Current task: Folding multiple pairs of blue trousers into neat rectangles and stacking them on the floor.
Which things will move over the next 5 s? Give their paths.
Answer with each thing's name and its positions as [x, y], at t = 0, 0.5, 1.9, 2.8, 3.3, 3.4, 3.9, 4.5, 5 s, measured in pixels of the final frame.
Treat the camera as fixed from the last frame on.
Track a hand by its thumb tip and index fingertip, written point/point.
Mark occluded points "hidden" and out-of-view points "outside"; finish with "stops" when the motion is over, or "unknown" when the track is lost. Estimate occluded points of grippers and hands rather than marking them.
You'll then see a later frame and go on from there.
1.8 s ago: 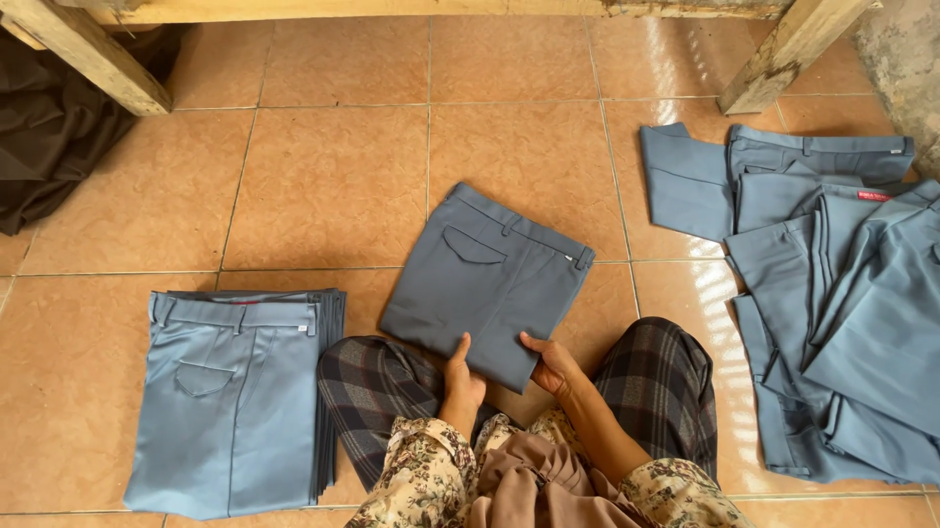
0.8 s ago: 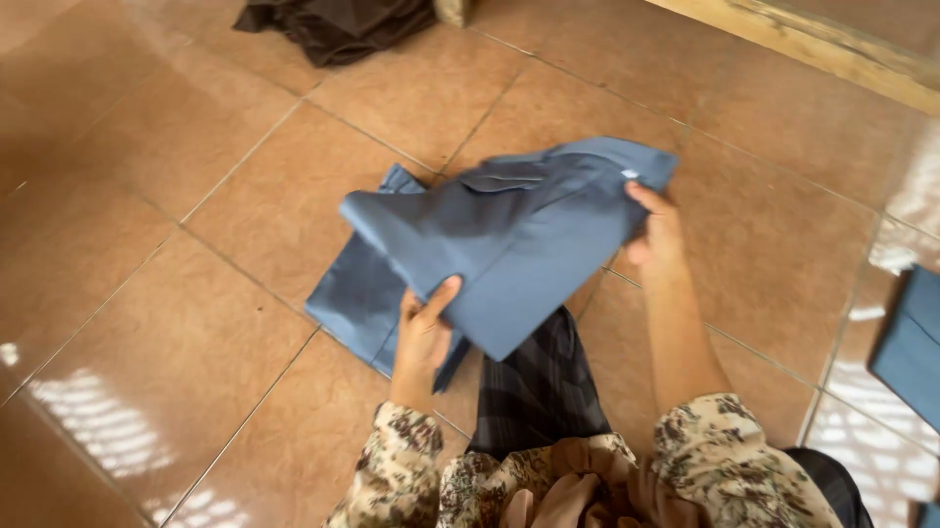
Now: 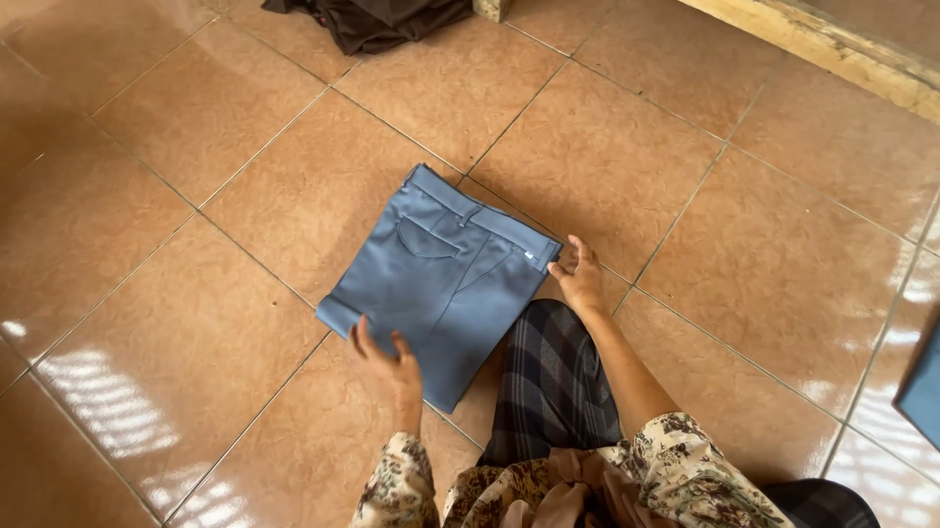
left hand: [401, 334]/[365, 315] [585, 280]/[567, 243] outside outside outside outside outside [924, 507]/[911, 523] [840, 426]/[845, 454]
right hand: [548, 267]/[570, 238] [598, 275]/[619, 242] outside outside outside outside outside outside outside

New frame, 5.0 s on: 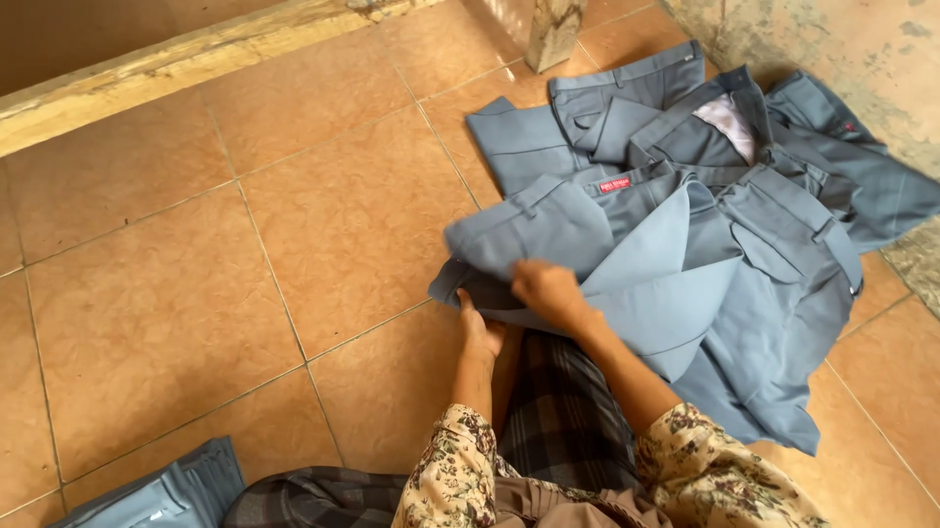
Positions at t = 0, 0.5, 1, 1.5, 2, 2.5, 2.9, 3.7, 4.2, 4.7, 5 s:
blue trousers: [595, 271] [556, 268] [410, 292] [369, 305] [312, 316] [311, 342] [321, 334] [319, 318] stops
left hand: [454, 284]/[485, 283] [421, 269]/[429, 282] [254, 303]/[267, 313] [197, 352]/[216, 360] [185, 386]/[216, 383] [301, 354]/[323, 360] [240, 356]/[266, 370] [241, 381]/[193, 425] [387, 362]/[381, 341] [364, 361]/[364, 354] [357, 368]/[358, 361]
right hand: [518, 277]/[520, 273] [498, 306]/[464, 301] [441, 284]/[426, 290] [430, 293]/[426, 277] [377, 317]/[371, 307] [373, 332]/[373, 317] [428, 265]/[436, 257] [516, 259]/[529, 272] [527, 261]/[537, 259] [490, 218]/[490, 208] [520, 262]/[529, 259]

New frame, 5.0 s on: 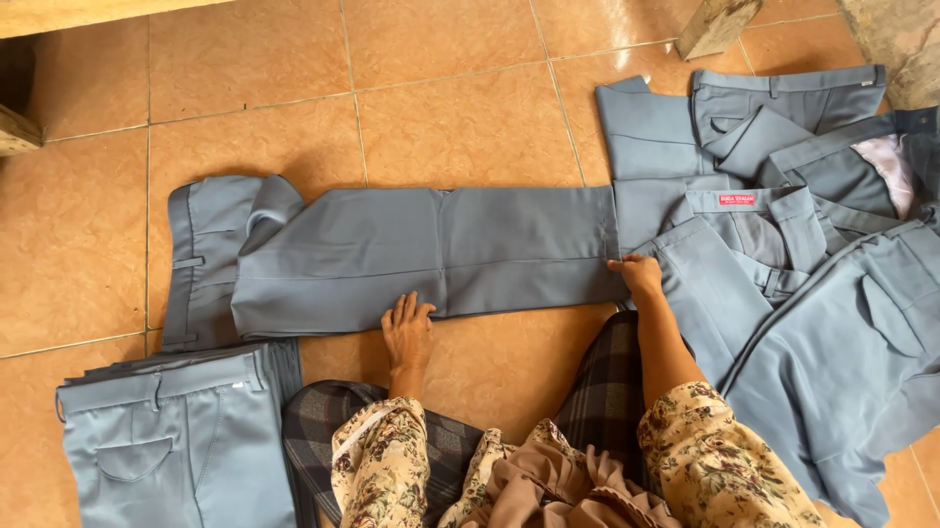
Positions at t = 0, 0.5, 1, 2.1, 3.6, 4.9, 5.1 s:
blue trousers: [399, 257] [398, 260] [391, 260] [393, 269] [488, 289] [484, 285] [478, 282]
left hand: [426, 318]/[429, 311] [405, 316]/[414, 311] [422, 315]/[410, 289] [538, 384]/[546, 369] [502, 389]/[506, 349] [430, 338]/[414, 332] [416, 336]/[401, 331]
right hand: [609, 262]/[619, 262] [602, 264]/[612, 264] [583, 255]/[599, 250] [476, 284]/[475, 269] [607, 264]/[609, 244] [519, 333]/[503, 300] [526, 328]/[523, 294]

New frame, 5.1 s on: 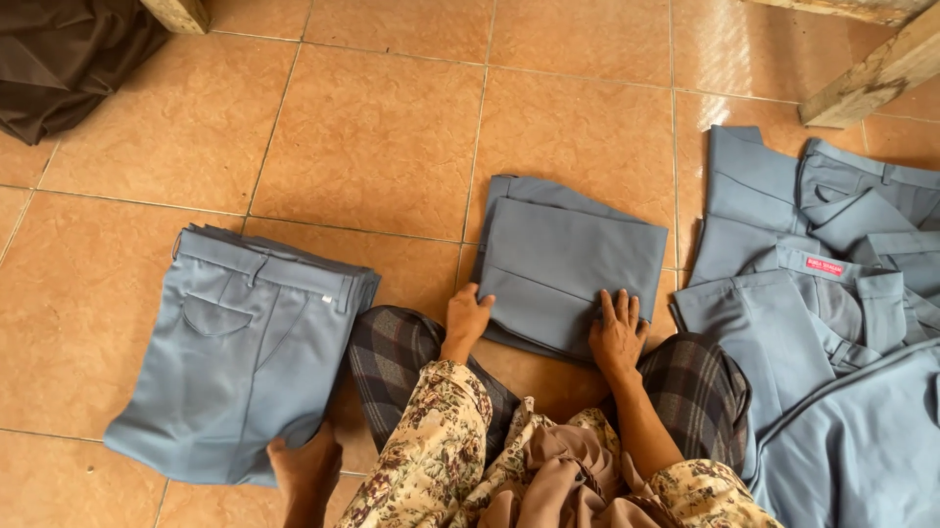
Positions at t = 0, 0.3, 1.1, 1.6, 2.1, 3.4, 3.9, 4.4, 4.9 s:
blue trousers: [566, 268] [562, 272] [484, 272] [528, 261] [538, 264] [540, 275] [537, 273] [532, 291] [238, 305]
left hand: [493, 299]/[478, 291] [488, 300]/[454, 286] [514, 275]/[475, 247] [561, 338]/[557, 369] [466, 289]/[429, 291] [473, 286]/[469, 277] [521, 333]/[501, 337] [497, 323]/[475, 309] [156, 401]/[137, 395]
right hand: [597, 325]/[604, 293] [589, 323]/[597, 293] [536, 343]/[538, 329] [570, 329]/[574, 314] [600, 323]/[620, 305] [612, 278]/[636, 269] [584, 320]/[599, 322] [620, 250]/[621, 255] [305, 193]/[321, 168]

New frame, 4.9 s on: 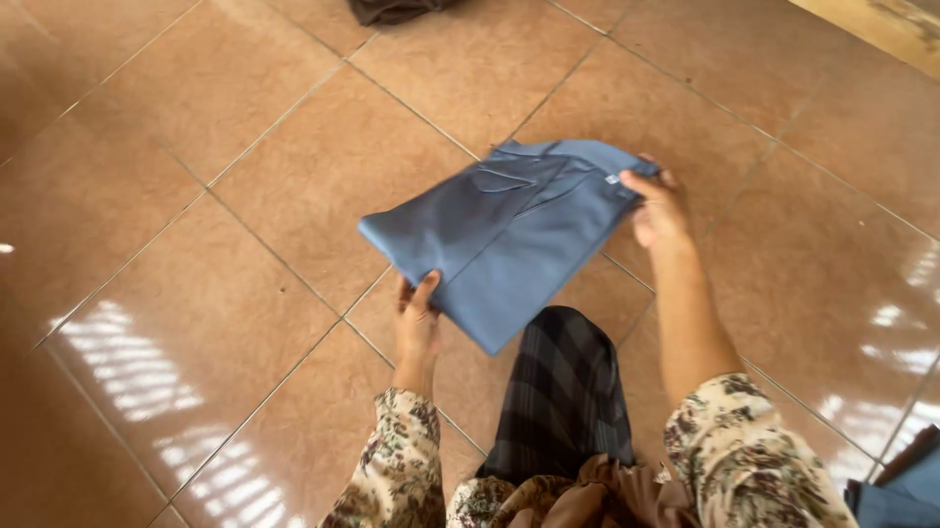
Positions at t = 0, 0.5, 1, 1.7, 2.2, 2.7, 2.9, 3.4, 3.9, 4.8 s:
blue trousers: [507, 235] [445, 276] [493, 299] stops
left hand: [444, 273]/[423, 261] [414, 345]/[383, 346] [493, 280]/[467, 249] [654, 295]/[640, 260] [781, 380]/[773, 340] outside outside outside outside/[921, 459] [698, 338]/[707, 331]
right hand: [622, 175]/[643, 160] [538, 259]/[557, 238] [526, 271]/[531, 240] [685, 306]/[712, 285] [824, 401]/[866, 391] outside outside outside outside outside

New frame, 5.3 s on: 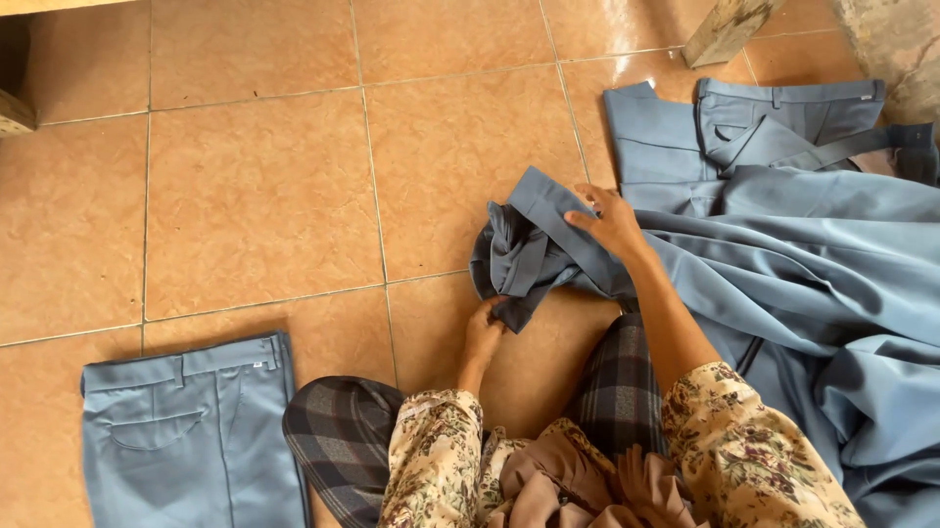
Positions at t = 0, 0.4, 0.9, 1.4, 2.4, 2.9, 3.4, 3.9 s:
blue trousers: [705, 257] [700, 260] [672, 231] [608, 278] [559, 268] [520, 224] [486, 253] [487, 254]
left hand: [505, 323]/[508, 298] [474, 285]/[484, 266] [429, 271]/[438, 265] [386, 288]/[384, 290] [332, 256]/[346, 274] [277, 275]/[307, 275] [226, 273]/[259, 270] [220, 277]/[252, 273]
right hand: [568, 214]/[581, 187] [565, 217]/[575, 208] [582, 106]/[588, 95] [449, 245]/[452, 244] [539, 285]/[522, 288] [563, 231]/[554, 228] [506, 293]/[503, 290] [425, 301]/[431, 286]

